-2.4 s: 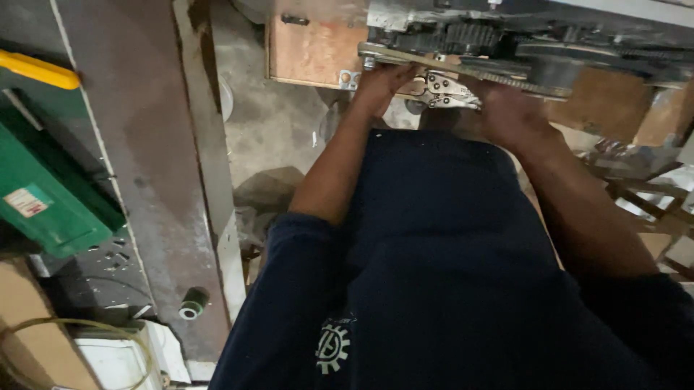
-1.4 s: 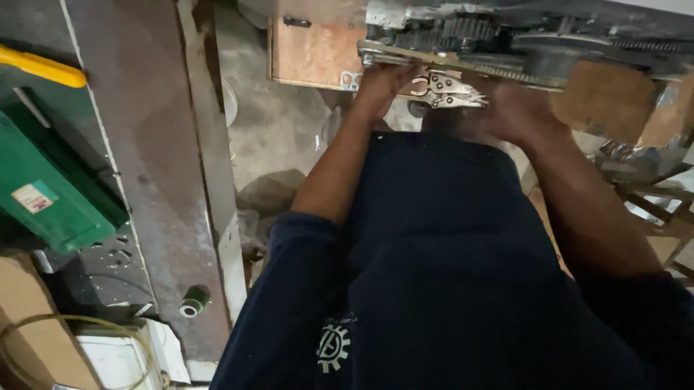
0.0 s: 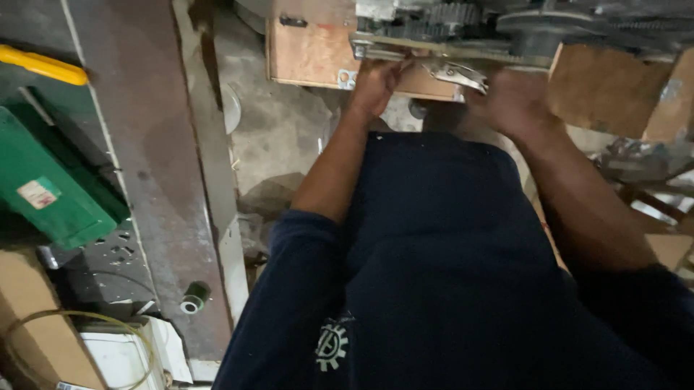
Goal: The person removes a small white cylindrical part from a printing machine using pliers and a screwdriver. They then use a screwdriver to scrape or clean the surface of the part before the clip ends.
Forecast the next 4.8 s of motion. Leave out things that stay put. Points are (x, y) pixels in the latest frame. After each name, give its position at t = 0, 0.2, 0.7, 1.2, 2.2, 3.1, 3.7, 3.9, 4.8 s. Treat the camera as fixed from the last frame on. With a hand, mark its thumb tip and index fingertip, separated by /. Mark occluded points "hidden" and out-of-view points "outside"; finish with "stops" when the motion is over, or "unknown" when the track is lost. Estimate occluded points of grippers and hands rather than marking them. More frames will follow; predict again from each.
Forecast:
silver locking pliers: (460, 75) (450, 118) (447, 115) (446, 90) (467, 119) (460, 132) stops
small white metal pulley: hidden (431, 66) (431, 66) (427, 65) (433, 66) (433, 77) (435, 71) (436, 78) (423, 78)
left hand: (400, 62)/(400, 42) (406, 62)/(406, 49) (404, 61)/(409, 50) (402, 61)/(410, 53) (420, 64)/(431, 62) (425, 74)/(431, 67) (424, 69)/(435, 61) (423, 72)/(433, 61) (423, 74)/(431, 65)
right hand: (463, 105)/(468, 73) (465, 136)/(457, 97) (458, 126)/(459, 83) (453, 126)/(451, 87) (471, 143)/(476, 106) (475, 156)/(463, 118) (477, 155)/(472, 122) (477, 155)/(473, 122) (489, 144)/(471, 126)

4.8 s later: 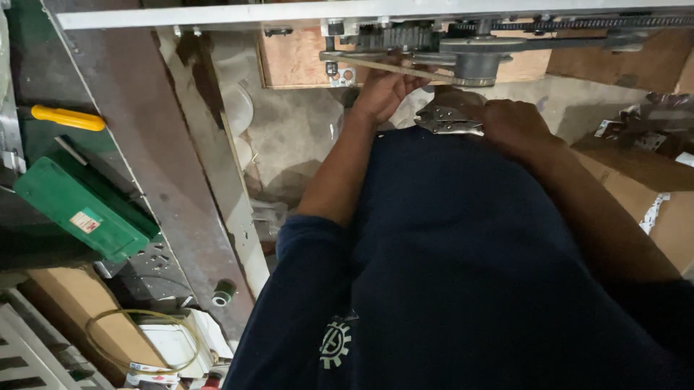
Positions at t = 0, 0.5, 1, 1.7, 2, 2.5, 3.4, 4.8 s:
silver locking pliers: (452, 120) (455, 121) (459, 121) (468, 129) (475, 139) (468, 138) (419, 125) (307, 327)
small white metal pulley: (408, 65) (407, 67) hidden hidden hidden (416, 143) (296, 253) (331, 389)
left hand: (407, 62)/(415, 50) (409, 64)/(414, 54) (410, 61)/(412, 51) (411, 63)/(409, 54) (414, 66)/(415, 69) (406, 155)/(413, 118) (298, 273)/(278, 237) outside/(320, 386)
right hand: (478, 128)/(460, 110) (486, 131)/(468, 111) (490, 125)/(468, 112) (503, 133)/(487, 124) (506, 142)/(487, 134) (489, 151)/(475, 130) (442, 123)/(431, 111) (331, 330)/(309, 319)

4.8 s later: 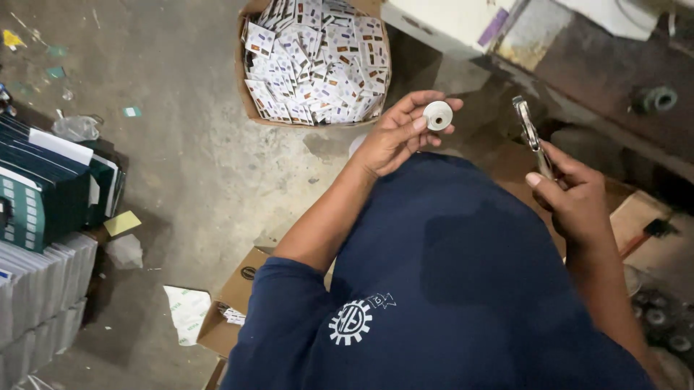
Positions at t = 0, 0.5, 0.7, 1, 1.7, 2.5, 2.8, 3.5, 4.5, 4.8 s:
silver locking pliers: (532, 139) (567, 99) (554, 98) (529, 103) (493, 100) (478, 103) (479, 103) (479, 102) (544, 66) (568, 24)
small white metal pulley: (437, 116) (437, 92) (433, 84) (422, 86) (390, 90) (372, 89) stops
left hand: (424, 119)/(442, 96) (424, 95)/(435, 67) (416, 82)/(432, 56) (402, 78)/(418, 79) (371, 80)/(394, 86) (353, 81)/(371, 89) (352, 81)/(370, 90) (354, 80)/(373, 84) (349, 84)/(376, 83) (346, 83)/(376, 83)
right hand: (531, 179)/(536, 145) (561, 139)/(566, 103) (549, 139)/(554, 105) (526, 145)/(530, 110) (488, 142)/(491, 107) (470, 141)/(479, 106) (473, 141)/(480, 106) (474, 141)/(482, 105) (522, 107)/(546, 74) (566, 73)/(595, 38)

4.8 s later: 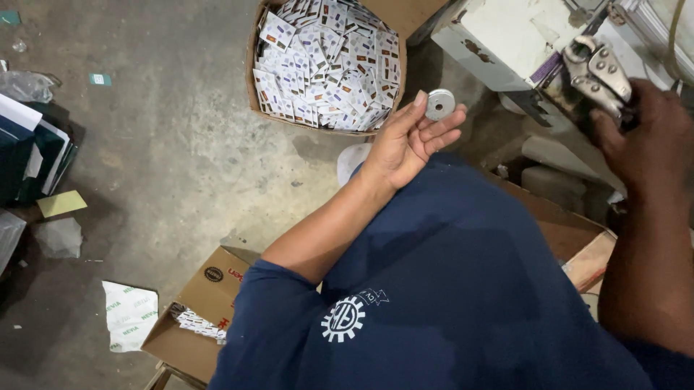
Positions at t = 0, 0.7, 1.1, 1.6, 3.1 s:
silver locking pliers: (602, 81) (609, 58) (621, 61) stops
small white metal pulley: (439, 105) (446, 114) (453, 123) (460, 129) (529, 110)
left hand: (415, 97)/(444, 101) (419, 103)/(451, 109) (422, 110)/(459, 115) (427, 117)/(463, 117) (509, 108)/(515, 79)
right hand: (602, 123)/(634, 98) (602, 110)/(623, 88) (490, 123)/(476, 101) (482, 135)/(479, 110) (572, 133)/(614, 103)

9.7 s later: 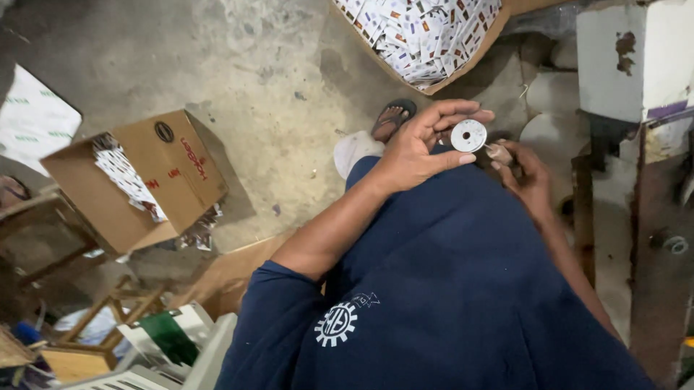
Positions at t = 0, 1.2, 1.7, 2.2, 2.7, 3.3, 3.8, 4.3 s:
small white metal pulley: (468, 136) (406, 150) (400, 148) (395, 149) (403, 152) (403, 102) (421, 68) (434, 46)
wooden-handled screwdriver: (497, 154) (469, 154) (473, 153) (477, 154) (488, 148) (473, 143) (496, 134) (490, 144)
left hand: (468, 158)/(475, 104) (417, 161)/(399, 134) (416, 157)/(391, 134) (413, 165)/(387, 125) (421, 174)/(399, 128) (428, 121)/(409, 79) (418, 48)/(412, 79) (422, 28)/(436, 50)
right hand: (494, 162)/(503, 141) (454, 162)/(452, 140) (457, 158)/(458, 147) (468, 163)/(470, 141) (488, 160)/(485, 139) (482, 162)/(477, 127) (519, 164)/(498, 144) (514, 165)/(473, 146)

